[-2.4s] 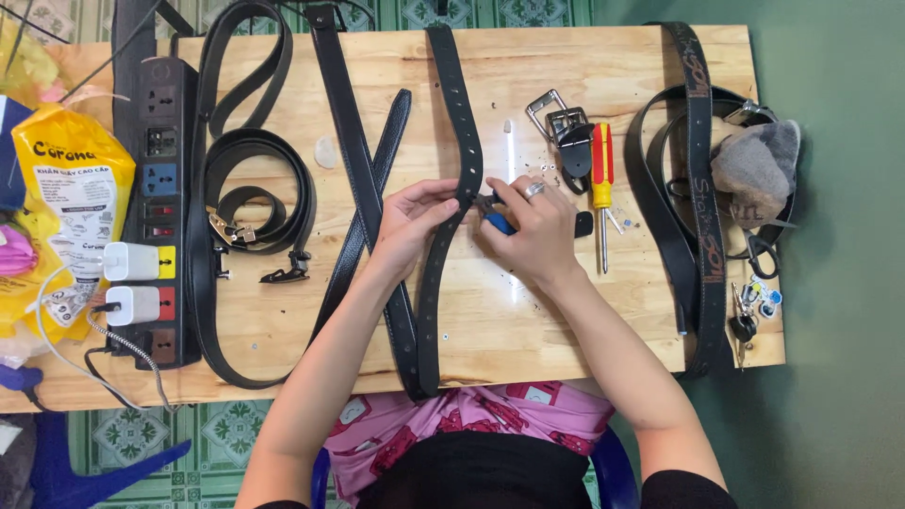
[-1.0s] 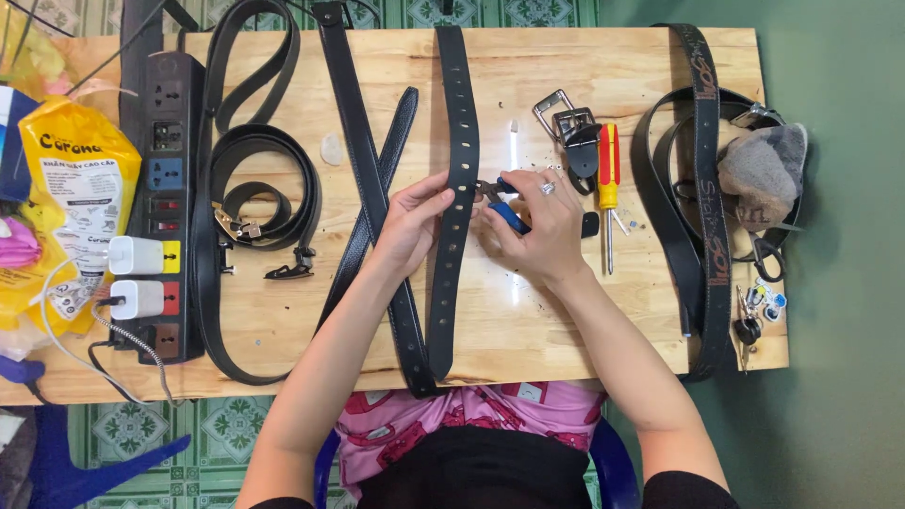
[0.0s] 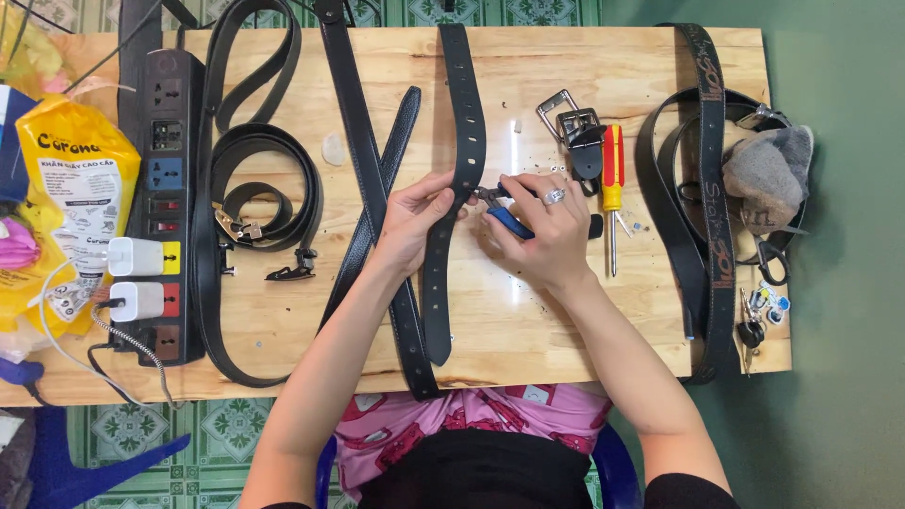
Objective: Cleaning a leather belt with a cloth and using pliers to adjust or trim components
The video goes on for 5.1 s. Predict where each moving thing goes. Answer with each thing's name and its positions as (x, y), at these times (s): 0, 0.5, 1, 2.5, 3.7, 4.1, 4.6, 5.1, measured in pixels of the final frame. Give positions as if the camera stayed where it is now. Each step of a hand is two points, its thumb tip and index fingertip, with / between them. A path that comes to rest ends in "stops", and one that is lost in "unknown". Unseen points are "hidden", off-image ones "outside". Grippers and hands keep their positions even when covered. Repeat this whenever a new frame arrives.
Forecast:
left hand: (453, 188)/(456, 167) (456, 192)/(460, 170) (456, 188)/(461, 167) (460, 193)/(463, 179) (457, 192)/(465, 180) (457, 194)/(461, 187) stops

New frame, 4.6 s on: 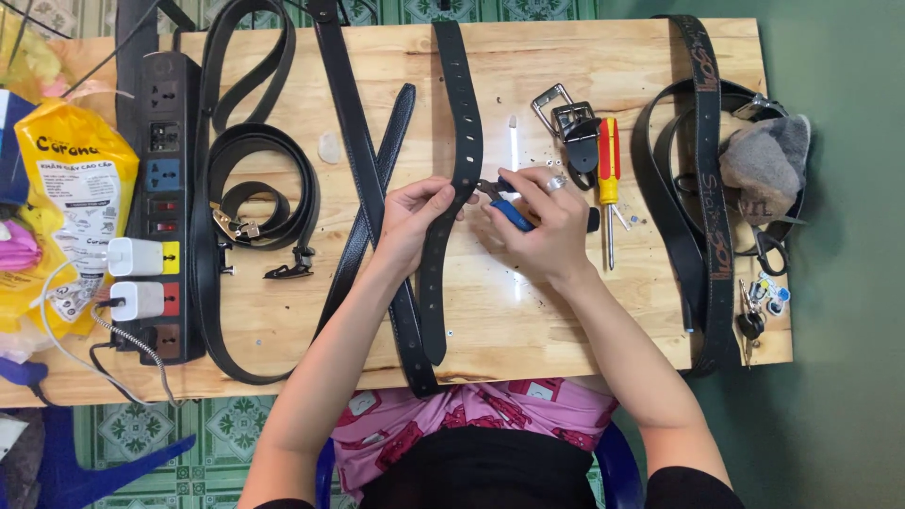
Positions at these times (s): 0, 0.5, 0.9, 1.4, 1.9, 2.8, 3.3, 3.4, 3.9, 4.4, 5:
left hand: (457, 188)/(464, 185) (459, 188)/(460, 184) (458, 183)/(464, 178) (456, 188)/(458, 181) (454, 180)/(461, 179) (455, 186)/(461, 182) (454, 186)/(461, 182) (457, 187)/(463, 184) (469, 193)/(470, 187) (453, 184)/(464, 171) (453, 185)/(461, 165)

